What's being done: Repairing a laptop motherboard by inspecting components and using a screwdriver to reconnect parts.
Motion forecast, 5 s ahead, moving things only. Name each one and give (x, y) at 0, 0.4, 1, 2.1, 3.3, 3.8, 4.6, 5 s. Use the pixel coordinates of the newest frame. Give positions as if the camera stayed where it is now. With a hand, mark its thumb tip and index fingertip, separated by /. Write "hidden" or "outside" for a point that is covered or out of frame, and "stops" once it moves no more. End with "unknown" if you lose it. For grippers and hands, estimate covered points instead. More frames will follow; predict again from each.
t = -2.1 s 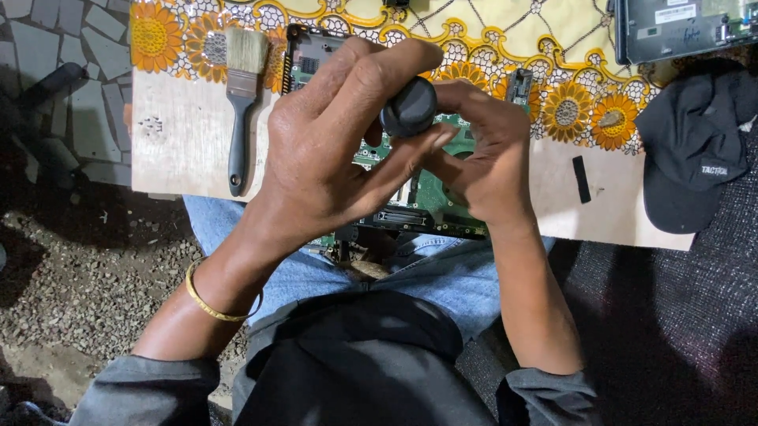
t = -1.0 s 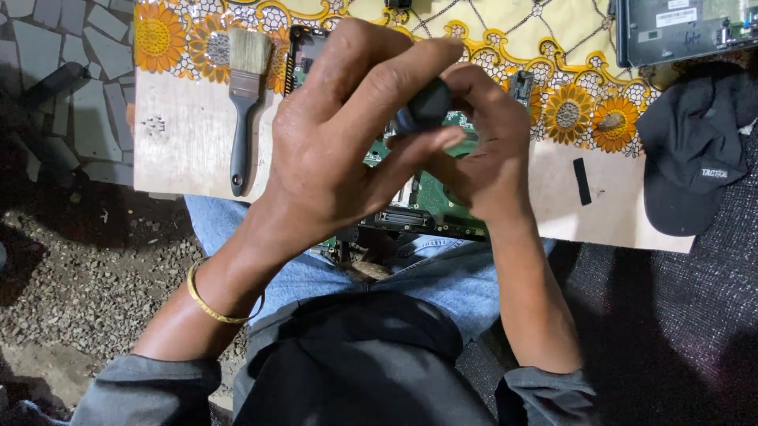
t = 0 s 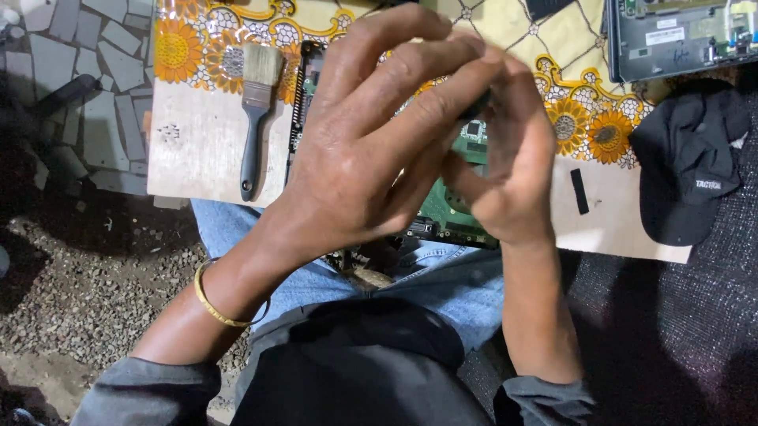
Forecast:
blue and black screwdriver: (469, 106) (430, 87) (429, 85) (434, 105) (447, 99) (459, 102) (457, 92) (444, 111)
left hand: (476, 129)/(501, 67) (484, 139)/(491, 88) (471, 118)/(486, 57) (455, 120)/(429, 7) (427, 140)/(419, 132) (427, 135)/(426, 114) (448, 158)/(439, 62) (448, 129)/(463, 61)
right hand: (421, 153)/(462, 57) (429, 146)/(449, 85) (422, 146)/(433, 84) (416, 140)/(454, 69) (436, 127)/(460, 46) (435, 119)/(461, 49) (450, 102)/(470, 27) (473, 177)/(449, 39)

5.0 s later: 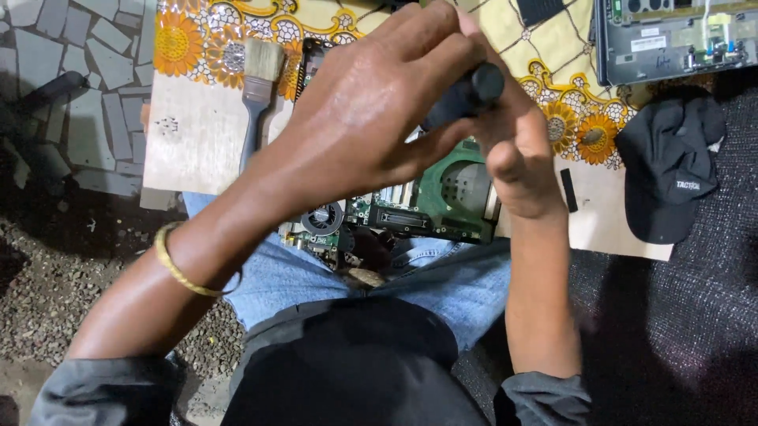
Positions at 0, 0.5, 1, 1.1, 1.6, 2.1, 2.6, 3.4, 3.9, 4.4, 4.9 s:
blue and black screwdriver: (452, 104) (453, 60) (461, 57) (471, 58) (454, 119) (473, 120) (459, 110) (478, 89) (485, 88) (488, 91) (464, 105)
left hand: (455, 123)/(475, 55) (477, 57)/(497, 20) (494, 38)/(496, 16) (483, 51)/(514, 26) (485, 134)/(494, 78) (478, 134)/(503, 79) (463, 127)/(503, 76) (501, 97)/(525, 34) (508, 99)/(533, 33) (513, 101)/(540, 36) (489, 116)/(520, 61)
right hand: (481, 168)/(459, 35) (436, 107)/(450, 78) (443, 76)/(462, 35) (452, 90)/(467, 55) (422, 136)/(443, 105) (420, 142)/(449, 106) (430, 136)/(456, 113) (446, 108)/(470, 65) (443, 108)/(472, 62) (451, 108)/(480, 66) (454, 142)/(476, 91)

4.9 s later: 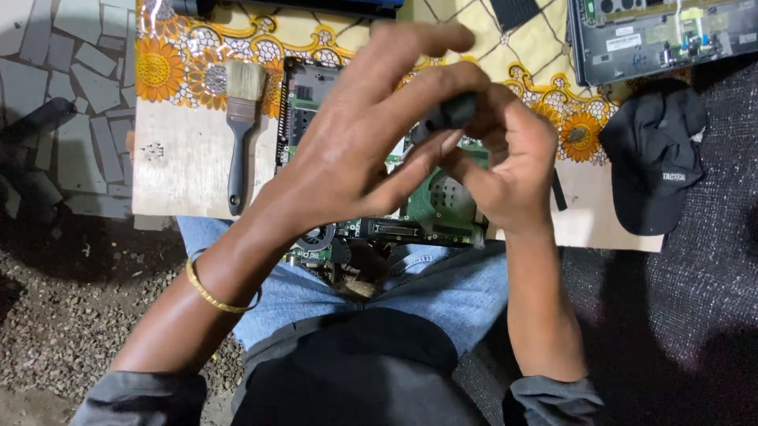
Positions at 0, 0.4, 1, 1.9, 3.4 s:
blue and black screwdriver: (436, 120) (456, 112) (471, 103) (470, 141) (739, 193)
left hand: (459, 132)/(483, 77) (481, 150)/(519, 110) (511, 142)/(536, 96) (505, 149)/(529, 102) (308, 126)/(299, 104)
right hand: (431, 155)/(448, 104) (434, 143)/(447, 108) (458, 163)/(479, 100) (433, 169)/(462, 83) outside

